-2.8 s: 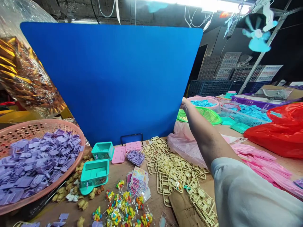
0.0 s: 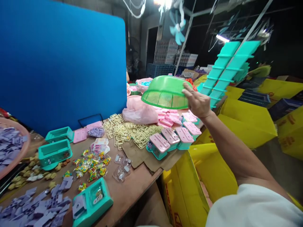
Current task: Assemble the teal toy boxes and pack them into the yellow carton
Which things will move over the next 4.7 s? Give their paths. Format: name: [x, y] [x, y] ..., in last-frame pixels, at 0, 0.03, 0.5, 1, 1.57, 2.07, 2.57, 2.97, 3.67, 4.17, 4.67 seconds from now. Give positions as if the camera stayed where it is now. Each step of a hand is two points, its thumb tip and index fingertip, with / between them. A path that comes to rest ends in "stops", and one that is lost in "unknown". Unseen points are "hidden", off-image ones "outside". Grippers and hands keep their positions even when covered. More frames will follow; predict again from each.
green plastic basket: [167, 93] [169, 90] [151, 81] [134, 103] stops
teal toy house box: [92, 202] [92, 202] [92, 202] [92, 202] [92, 202] [91, 204] [91, 202] [99, 217] [100, 223] [100, 224] [101, 225]
small purple toy door: [80, 206] [80, 206] [80, 206] [80, 206] [80, 206] [79, 207] [86, 218] outside outside stops
right hand: [185, 97]/[182, 94] [188, 93]/[186, 90] [159, 82]/[162, 82] [145, 98]/[149, 97] [97, 188]/[95, 189] [75, 214]/[70, 216] [84, 201]/[85, 182] outside/[102, 180] outside/[108, 182] outside/[105, 186] outside/[107, 188]

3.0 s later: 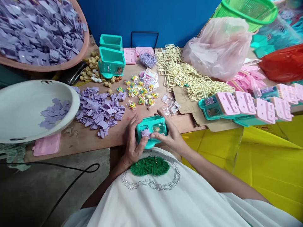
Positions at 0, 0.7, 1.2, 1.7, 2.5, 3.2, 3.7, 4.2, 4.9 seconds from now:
teal toy house box: [151, 130] [154, 134] [154, 134] [154, 135] [155, 133] [154, 129] [153, 123] stops
small purple toy door: [146, 133] [150, 139] [149, 139] [150, 139] [151, 139] [151, 129] [147, 120] stops
left hand: [145, 137]/[141, 120] [149, 142]/[146, 127] [149, 141]/[146, 130] [149, 142]/[147, 132] [150, 140]/[148, 131] [150, 129]/[146, 123] [155, 133]/[142, 111] stops
right hand: [150, 136]/[156, 107] [150, 146]/[160, 111] [151, 141]/[158, 113] [150, 141]/[159, 115] [153, 139]/[154, 131] [152, 132]/[163, 120] [150, 125]/[143, 118] [150, 125]/[140, 116] [148, 125]/[140, 121]

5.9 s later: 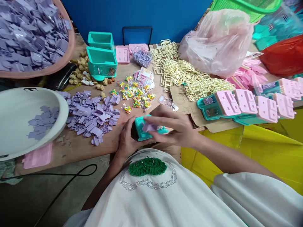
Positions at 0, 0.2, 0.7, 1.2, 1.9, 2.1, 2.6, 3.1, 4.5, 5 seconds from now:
teal toy house box: [151, 128] [150, 127] [147, 127] [148, 127] [145, 131] [144, 130] [145, 130] [144, 131] [145, 128] [145, 126]
small purple toy door: [149, 125] [156, 114] [142, 126] [140, 122] hidden hidden hidden hidden [139, 125] [139, 125]
left hand: [152, 138]/[137, 116] [151, 137]/[138, 116] [152, 138]/[138, 116] [147, 139]/[135, 113] [142, 143]/[138, 116] [142, 142]/[137, 115] [142, 142]/[137, 118] [142, 141]/[136, 117] [144, 139]/[137, 113] [146, 138]/[137, 112]
right hand: [151, 128]/[140, 117] [160, 121]/[151, 100] [148, 130]/[134, 123] [145, 130]/[133, 127] [142, 134]/[135, 134] [143, 134]/[133, 131] [138, 133]/[133, 132] [137, 130]/[130, 131] [145, 136]/[131, 114] [141, 129]/[131, 117]

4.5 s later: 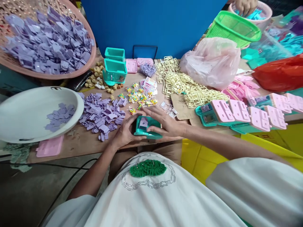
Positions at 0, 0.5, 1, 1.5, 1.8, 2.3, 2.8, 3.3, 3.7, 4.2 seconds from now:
small purple toy door: [143, 123] [143, 122] [143, 123] [145, 131] [146, 134] [146, 134] [145, 130] [145, 126] [143, 122] [143, 118]
left hand: [146, 138]/[141, 114] [147, 138]/[141, 113] [148, 136]/[140, 114] [147, 136]/[141, 121] [148, 137]/[142, 125] [149, 138]/[144, 128] [144, 130]/[141, 121] [142, 127]/[141, 118] [140, 122]/[139, 115] [148, 129]/[138, 110]
right hand: [148, 132]/[137, 112] [145, 126]/[137, 115] [147, 126]/[138, 117] [148, 136]/[155, 110] [149, 137]/[156, 111] [149, 134]/[157, 114] [148, 128]/[153, 109] [146, 128]/[153, 109] [145, 124]/[154, 107] [140, 124]/[141, 117]

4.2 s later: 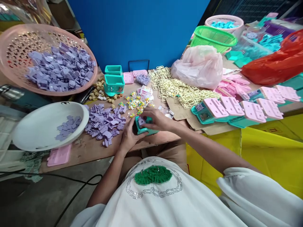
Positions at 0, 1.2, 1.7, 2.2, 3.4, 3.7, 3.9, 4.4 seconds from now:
small purple toy door: [142, 122] [153, 110] [151, 113] [144, 123] hidden hidden hidden hidden
left hand: [148, 132]/[137, 116] [147, 124]/[144, 120] [146, 133]/[139, 115] [147, 137]/[143, 118] [144, 139]/[143, 122] stops
right hand: [139, 127]/[140, 121] [152, 113]/[150, 107] [150, 117]/[148, 107] [145, 126]/[140, 124] [144, 133]/[141, 133] [143, 131]/[142, 134] [143, 129]/[142, 132] [142, 126]/[147, 135]

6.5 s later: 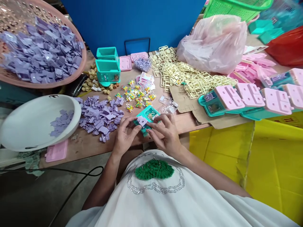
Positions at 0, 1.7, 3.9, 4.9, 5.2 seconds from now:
teal toy house box: [148, 119] [151, 127] [142, 134] [140, 119] [135, 121]
small purple toy door: [142, 121] [147, 133] [142, 146] [151, 132] [145, 132]
right hand: [149, 129]/[145, 125] [148, 136]/[158, 109] [146, 149]/[146, 130] [148, 136]/[146, 128] [144, 135]/[141, 128]

